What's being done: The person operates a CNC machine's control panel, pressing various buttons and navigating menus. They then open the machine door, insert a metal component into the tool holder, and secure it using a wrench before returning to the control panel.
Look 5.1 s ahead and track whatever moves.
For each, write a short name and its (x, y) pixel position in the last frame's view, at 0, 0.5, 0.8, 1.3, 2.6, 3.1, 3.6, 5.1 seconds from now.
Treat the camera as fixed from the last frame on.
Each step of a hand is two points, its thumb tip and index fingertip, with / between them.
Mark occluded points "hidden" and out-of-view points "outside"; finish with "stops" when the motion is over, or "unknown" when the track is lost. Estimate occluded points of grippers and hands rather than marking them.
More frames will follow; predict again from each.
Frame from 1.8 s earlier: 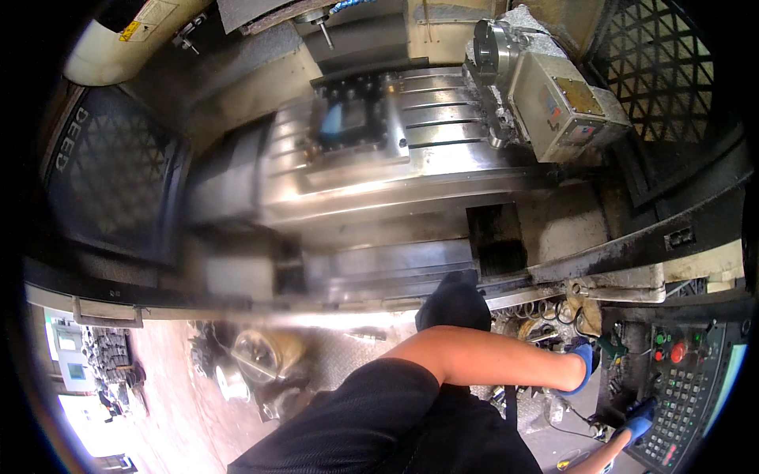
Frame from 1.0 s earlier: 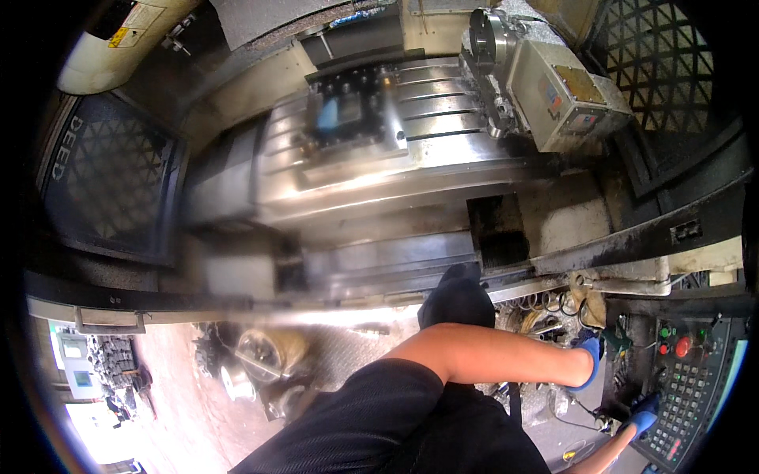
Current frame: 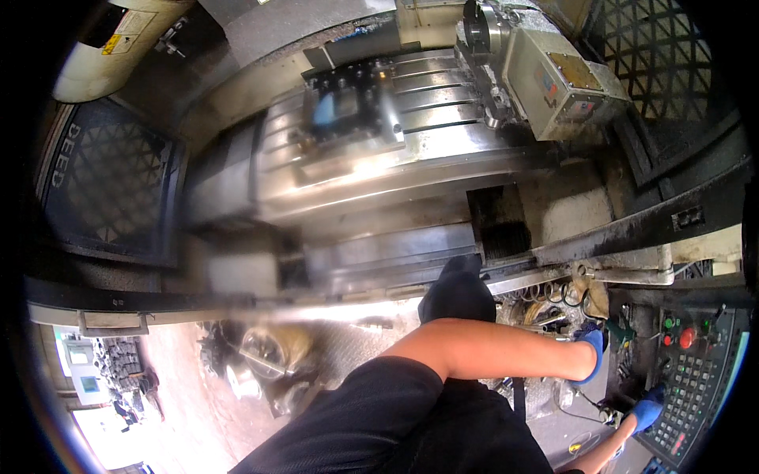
left hand: (569, 368)/(579, 352) (573, 369)/(581, 360) (569, 371)/(579, 354) (568, 370)/(579, 354) (575, 374)/(577, 366) (573, 372)/(573, 364) (574, 378)/(575, 369) (580, 384)/(583, 371)

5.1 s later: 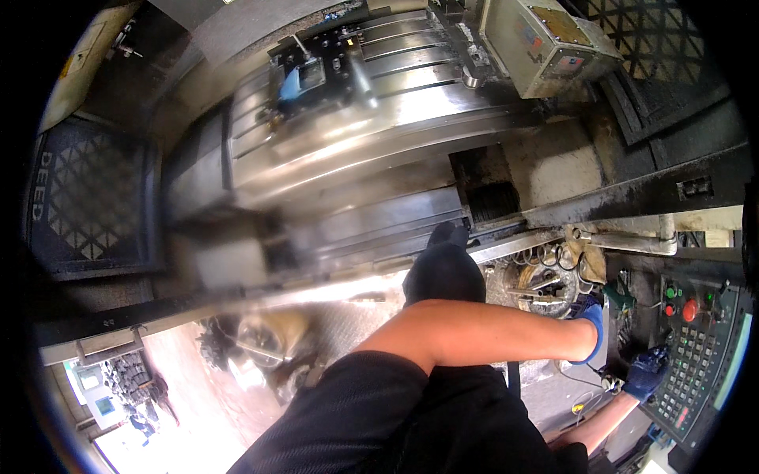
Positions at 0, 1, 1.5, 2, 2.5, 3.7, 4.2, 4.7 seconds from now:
left hand: (580, 352)/(582, 338) (632, 348)/(637, 335) (589, 354)/(594, 341) unknown

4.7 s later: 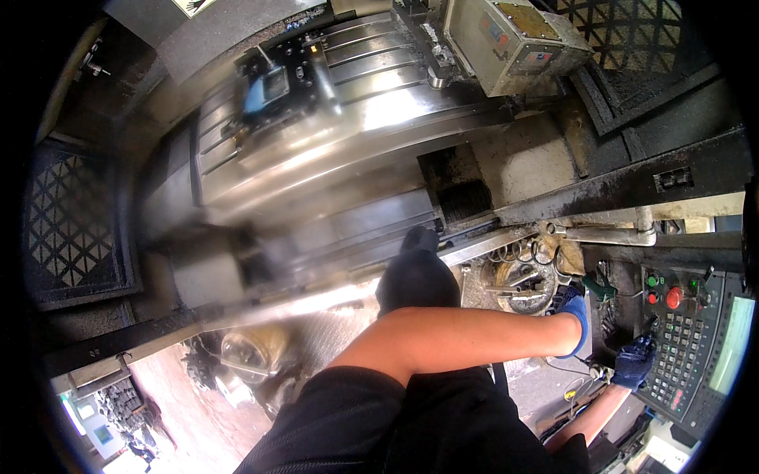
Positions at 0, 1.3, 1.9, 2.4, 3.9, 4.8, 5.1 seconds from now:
right hand: (643, 346)/(650, 339) (640, 346)/(647, 337) (640, 344)/(646, 337) (638, 347)/(645, 339) (636, 339)/(636, 328) (643, 335)/(637, 319) (642, 334)/(637, 319)

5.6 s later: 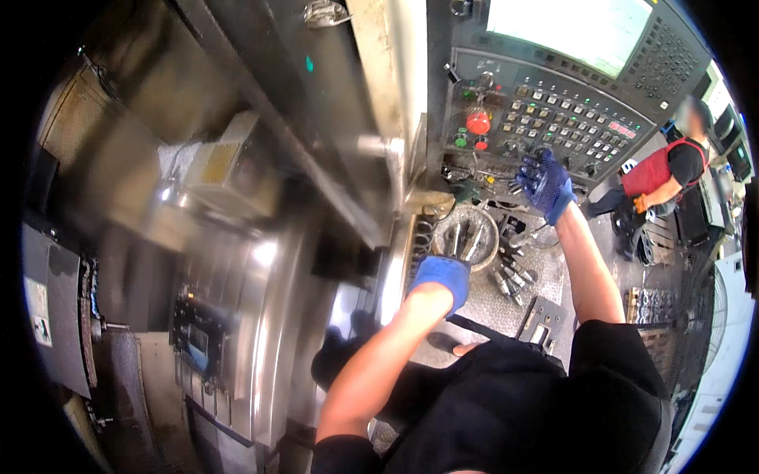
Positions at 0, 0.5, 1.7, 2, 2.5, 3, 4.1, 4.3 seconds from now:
left hand: (464, 285)/(456, 276) (458, 281)/(457, 276) (481, 254)/(480, 236) (475, 264)/(471, 243) (481, 262)/(475, 241) (476, 268)/(474, 245) (489, 257)/(481, 237) (486, 258)/(480, 238)
right hand: (547, 150)/(534, 151) (493, 164)/(497, 145) (495, 136)/(502, 126) (503, 133)/(509, 123) (501, 137)/(512, 127) (496, 137)/(508, 128) (500, 134)/(504, 121) (505, 133)/(508, 120)

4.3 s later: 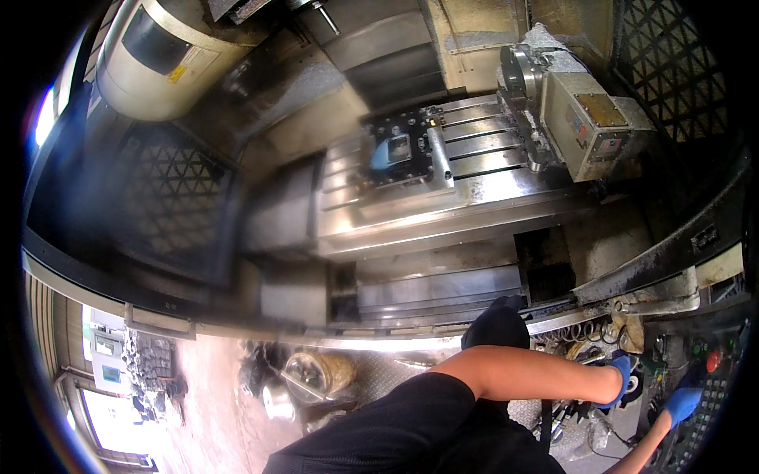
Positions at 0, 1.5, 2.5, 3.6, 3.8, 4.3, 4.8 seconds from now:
black handwheel pendant with coiled cord: (630, 382) (630, 382) (630, 380) (631, 379) (631, 379) (631, 380) (613, 362)

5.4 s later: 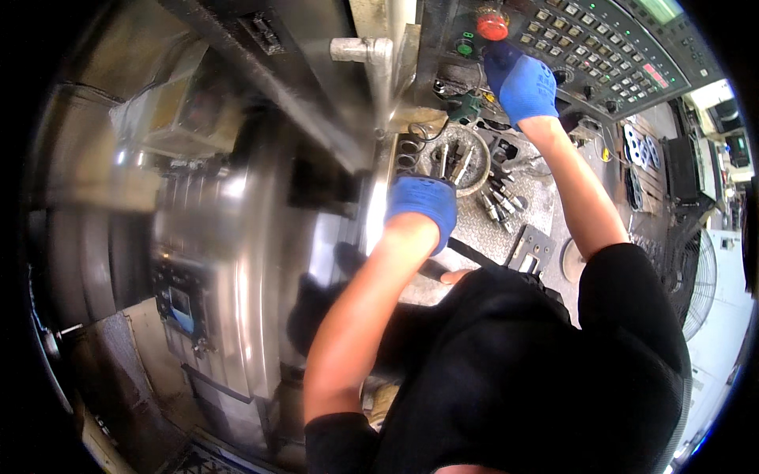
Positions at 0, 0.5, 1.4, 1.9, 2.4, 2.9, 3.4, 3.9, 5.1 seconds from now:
black handwheel pendant with coiled cord: (429, 180) (424, 180) (451, 150) (461, 139) (466, 137) (472, 130) stops
left hand: (437, 204)/(436, 204) (438, 202)/(432, 206) (447, 207)/(444, 205) (479, 185)/(476, 175) (482, 174)/(478, 163) (485, 164)/(479, 150) (487, 161)/(477, 146) (488, 156)/(481, 143) (487, 172)/(483, 159)
right hand: (489, 55)/(492, 55) (487, 55)/(494, 51) (499, 62)/(508, 70) (504, 54)/(509, 44) stops

